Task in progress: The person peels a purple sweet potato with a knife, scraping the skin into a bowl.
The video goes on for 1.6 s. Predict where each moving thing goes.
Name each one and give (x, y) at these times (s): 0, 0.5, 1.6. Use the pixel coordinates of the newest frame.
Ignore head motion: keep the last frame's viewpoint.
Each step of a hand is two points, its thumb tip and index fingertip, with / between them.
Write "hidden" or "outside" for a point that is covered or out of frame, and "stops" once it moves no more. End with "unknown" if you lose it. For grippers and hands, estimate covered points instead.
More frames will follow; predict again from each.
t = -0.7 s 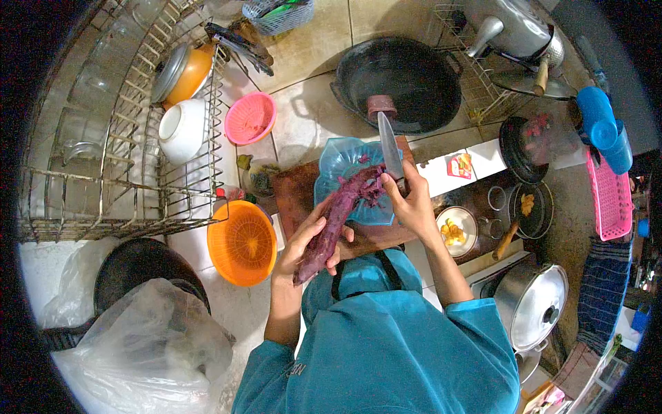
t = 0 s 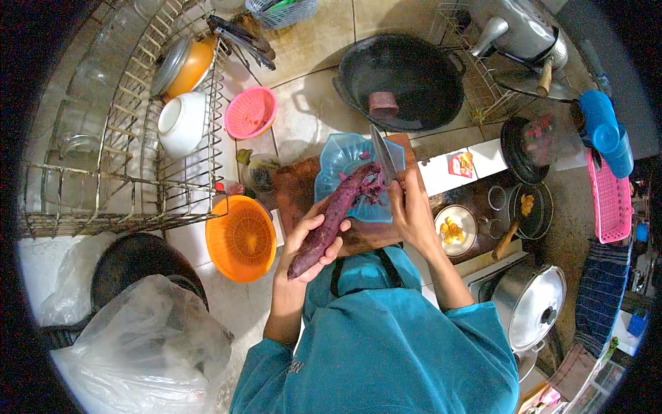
left hand: (318, 215)/(337, 195) (321, 218)/(337, 194) (337, 231)/(327, 193)

